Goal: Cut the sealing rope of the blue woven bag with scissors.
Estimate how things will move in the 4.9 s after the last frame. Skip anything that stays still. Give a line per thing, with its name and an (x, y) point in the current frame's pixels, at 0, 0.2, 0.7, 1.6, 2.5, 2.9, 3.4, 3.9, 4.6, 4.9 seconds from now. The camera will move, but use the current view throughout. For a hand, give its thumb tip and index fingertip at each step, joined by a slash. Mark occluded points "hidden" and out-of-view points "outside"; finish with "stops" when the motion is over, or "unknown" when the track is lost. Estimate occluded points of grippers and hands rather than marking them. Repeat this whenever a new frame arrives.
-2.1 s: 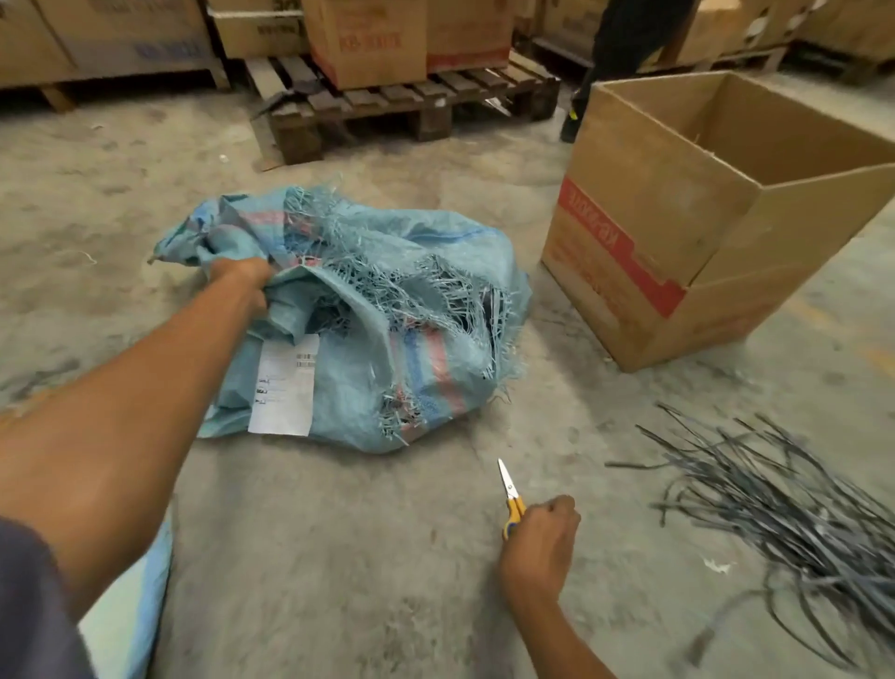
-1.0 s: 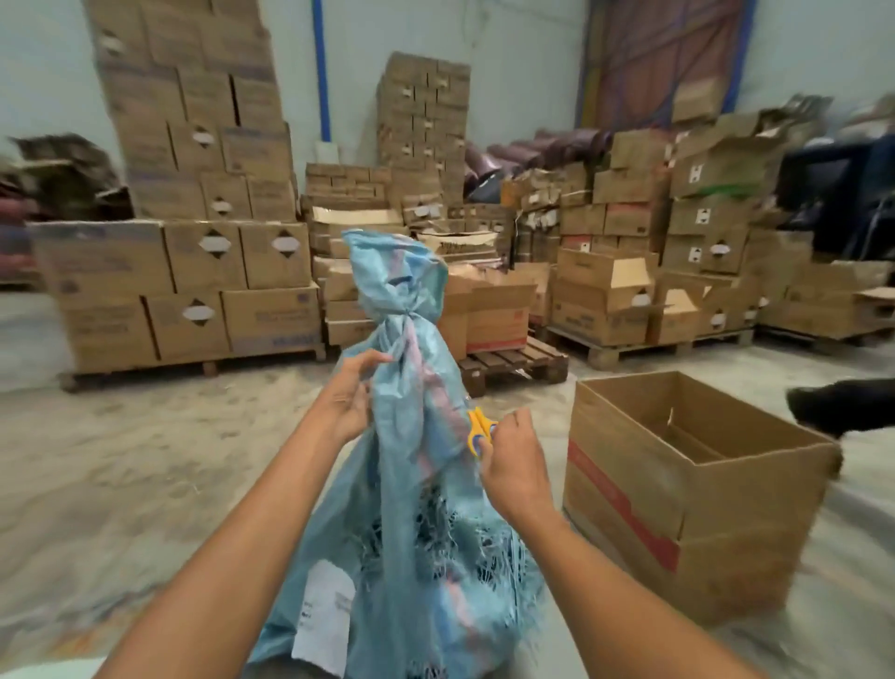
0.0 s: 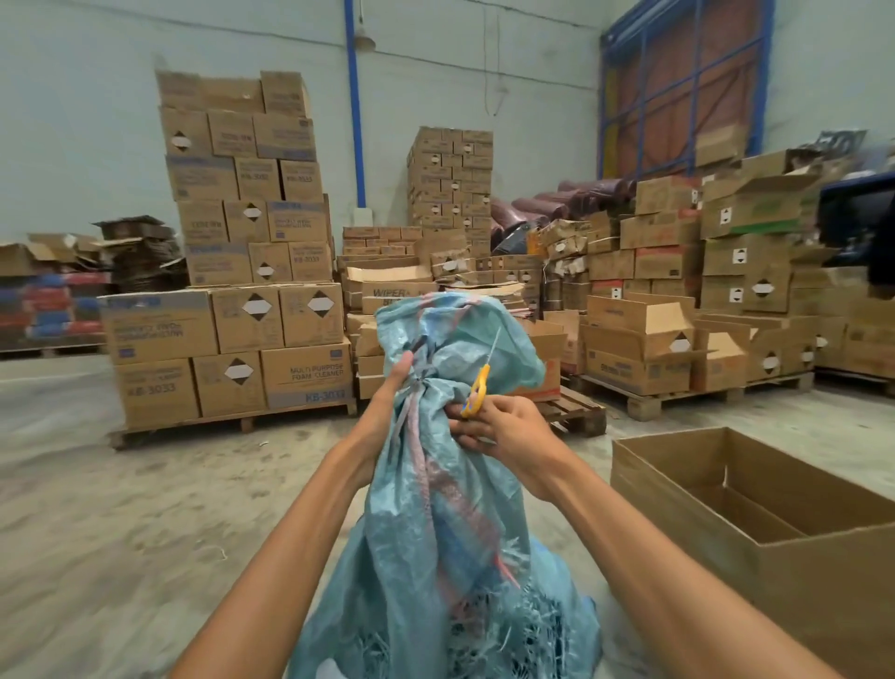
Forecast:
blue woven bag: (445, 539) (439, 541) (430, 529) (439, 506) (450, 512) (454, 506) (454, 512) (457, 514) (471, 509) (468, 507)
yellow-handled scissors: (482, 378) (463, 375) (442, 400) (455, 412) (456, 405) (451, 404) (439, 424) (481, 392) (493, 404) (492, 401)
thin gray sealing rope: (421, 378) (421, 378) (421, 378) (421, 378) (421, 378) (421, 378) (421, 378) (443, 364) (456, 368) (436, 380)
left hand: (417, 354)/(456, 388) (408, 351)/(432, 385) (390, 364)/(414, 383) (405, 363)/(428, 369) (417, 371)/(442, 382) (423, 380)/(438, 389) (416, 381)/(432, 395) (464, 378)/(472, 402) (453, 387)/(476, 402) (431, 402)/(459, 407)
right hand: (471, 397)/(452, 414) (452, 398)/(437, 407) (434, 428)/(441, 446) (455, 427)/(466, 451) (451, 417)/(464, 445) (437, 419)/(466, 444) (437, 453)/(482, 456) (481, 396)/(486, 440) (493, 410)/(500, 443) (494, 402)/(493, 438)

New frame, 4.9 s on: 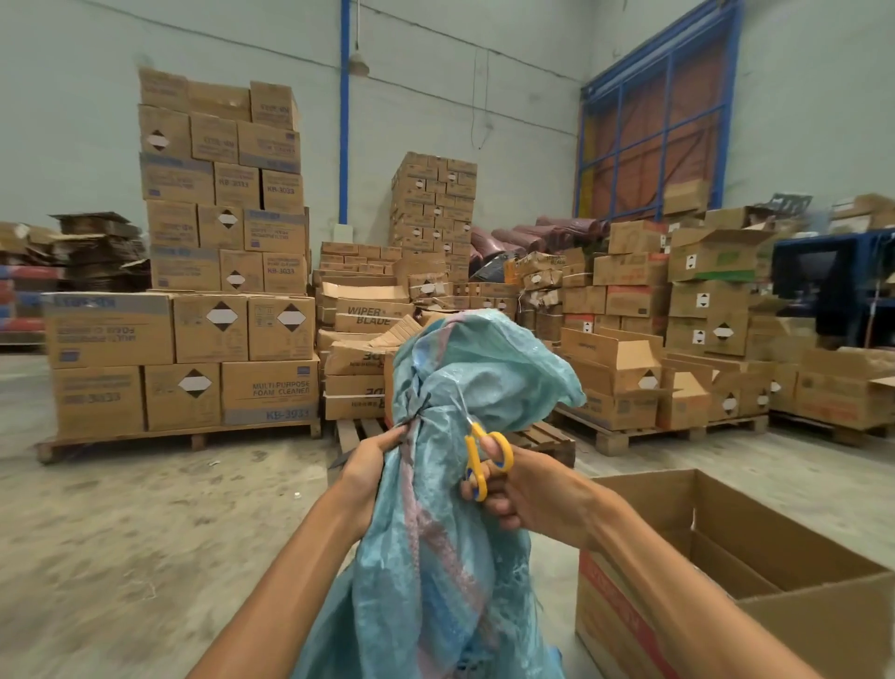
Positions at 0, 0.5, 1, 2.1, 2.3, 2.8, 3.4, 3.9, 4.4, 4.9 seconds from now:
blue woven bag: (441, 553) (445, 561) (444, 564) (450, 564) (451, 573) (449, 561) (456, 560) (448, 582) (427, 645) (433, 670)
yellow-handled scissors: (475, 438) (472, 439) (468, 449) (474, 455) (475, 461) (468, 459) (470, 462) (472, 473) (470, 596) outside
thin gray sealing rope: (418, 416) (428, 416) (432, 417) (449, 414) (450, 421) (451, 419) (459, 428) (452, 440) (419, 483) (425, 544)
left hand: (406, 433)/(436, 440) (413, 431)/(444, 440) (423, 419)/(449, 429) (443, 418)/(435, 442) (444, 425)/(433, 448) (442, 419)/(434, 440) (454, 430)/(438, 430) (449, 440)/(439, 446) (411, 467)/(409, 490) (420, 523)/(411, 535)
right hand: (479, 441)/(474, 479) (479, 439)/(471, 497) (467, 456)/(476, 493) (461, 474)/(492, 499) (460, 480)/(486, 503) (449, 484)/(478, 503) (442, 482)/(509, 509) (465, 496)/(498, 517) (473, 632)/(496, 647) outside

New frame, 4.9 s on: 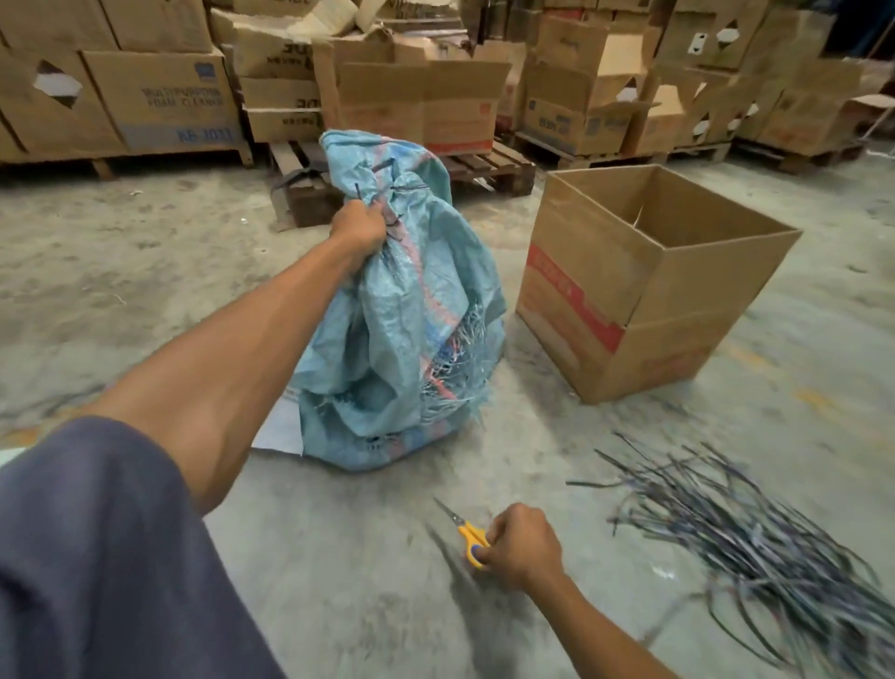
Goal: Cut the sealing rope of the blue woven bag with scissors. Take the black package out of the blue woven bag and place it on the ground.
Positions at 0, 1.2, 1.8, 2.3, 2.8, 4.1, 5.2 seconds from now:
blue woven bag: (399, 322) (408, 315) (397, 286) (412, 298) (408, 289) (420, 286) (385, 333)
thin gray sealing rope: (383, 210) (389, 176) (364, 157) (372, 167) hidden hidden (341, 534)
left hand: (376, 199)/(368, 217) (392, 163)/(400, 195) (371, 123)/(386, 148) (379, 121)/(401, 157) (399, 159)/(399, 152) (350, 176)/(378, 178) (302, 450)/(311, 466)
right hand: (468, 553)/(491, 550) (440, 150)/(446, 195) (438, 155)/(440, 172) (440, 173)/(440, 182) (447, 172)/(444, 181) (388, 201)/(397, 201) (355, 270)/(368, 267)

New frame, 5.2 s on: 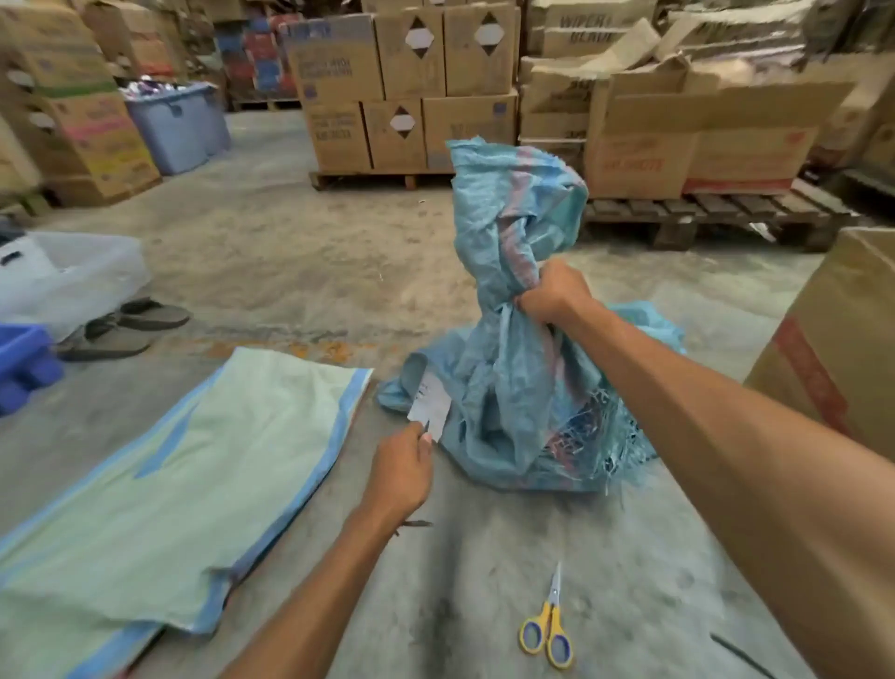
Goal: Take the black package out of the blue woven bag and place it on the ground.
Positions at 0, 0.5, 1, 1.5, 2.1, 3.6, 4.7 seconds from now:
blue woven bag: (531, 364) (508, 386) (506, 385) (532, 369) (542, 377) (558, 373) (541, 379)
white paper label: (431, 405) (431, 405) (431, 405) (438, 415) (453, 414) (434, 406) (402, 440)
thin gray sealing rope: (414, 522) (459, 658) (468, 630) stops
left hand: (421, 437)/(420, 454) (450, 616)/(434, 628) (434, 500)/(426, 481) (411, 412)/(423, 386) (450, 442)/(448, 372) (408, 384)/(414, 385) (364, 468)/(382, 445)
right hand: (522, 297)/(536, 296) (499, 341)/(518, 326) (513, 284)/(517, 219) (461, 413)/(462, 390) (490, 399)/(486, 329) (492, 380)/(479, 351) (486, 397)/(484, 364)

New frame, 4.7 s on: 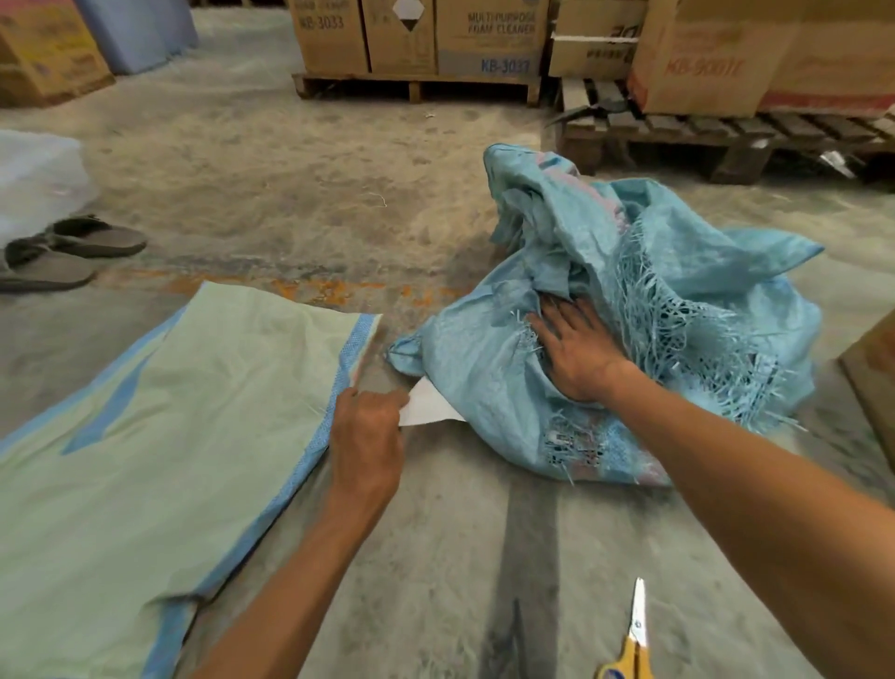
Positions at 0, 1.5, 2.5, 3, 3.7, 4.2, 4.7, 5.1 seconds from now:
blue woven bag: (615, 329) (605, 324) (605, 324) (605, 324) (582, 358) (631, 301) outside outside
white paper label: (429, 405) (118, 365) (227, 363) (243, 373) (289, 357) hidden hidden hidden
left hand: (379, 442)/(403, 412) (170, 350)/(196, 366) (241, 385)/(245, 355) (240, 424)/(263, 329) (587, 193)/(576, 226) (614, 118)/(579, 70) unknown
right hand: (538, 350)/(534, 307) (249, 355)/(265, 361) (260, 370)/(261, 354) (245, 423)/(293, 347) (607, 185)/(666, 204) (767, 130)/(740, 127) unknown

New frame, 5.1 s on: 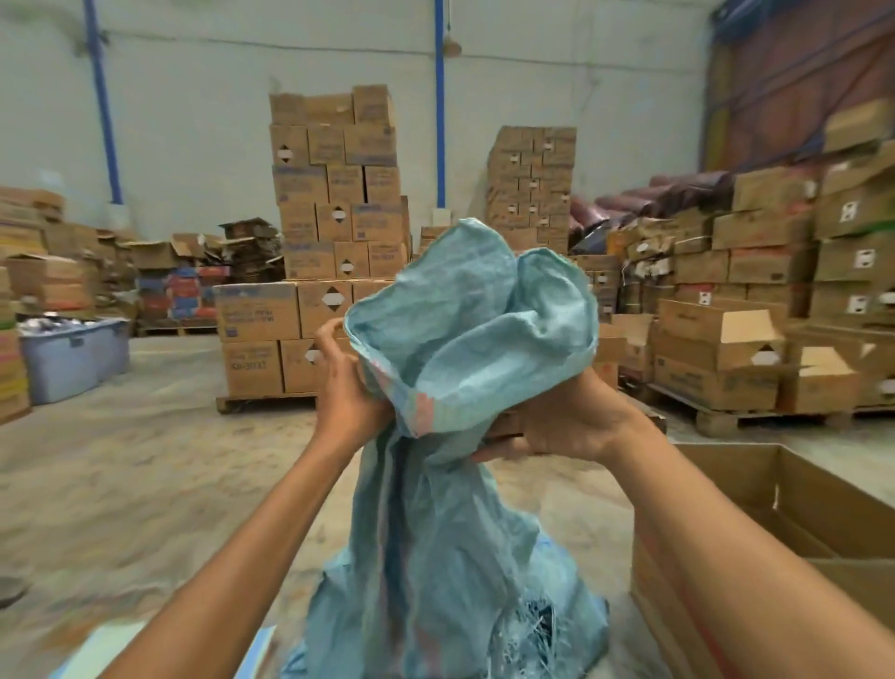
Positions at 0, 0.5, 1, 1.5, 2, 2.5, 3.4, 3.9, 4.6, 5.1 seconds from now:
blue woven bag: (447, 483) (442, 520) (456, 542) (459, 571) (461, 552) (459, 579) (480, 622) (398, 650) (445, 664) (465, 643)
left hand: (414, 375)/(360, 325) (368, 376)/(376, 373) (375, 381)/(388, 393) (357, 394)/(372, 403) (441, 442)/(393, 419) (297, 508)/(255, 502) (384, 469)/(401, 474) (403, 468)/(390, 404) (420, 501)/(435, 508) (465, 557)/(455, 494)
right hand: (517, 340)/(466, 376) (499, 400)/(475, 398) (458, 365)/(463, 307) (455, 434)/(449, 432) (438, 431)/(451, 452) (531, 446)/(534, 440) (451, 552)/(496, 473) (488, 478)/(492, 472) (491, 557)/(492, 556) (496, 499)/(504, 502)

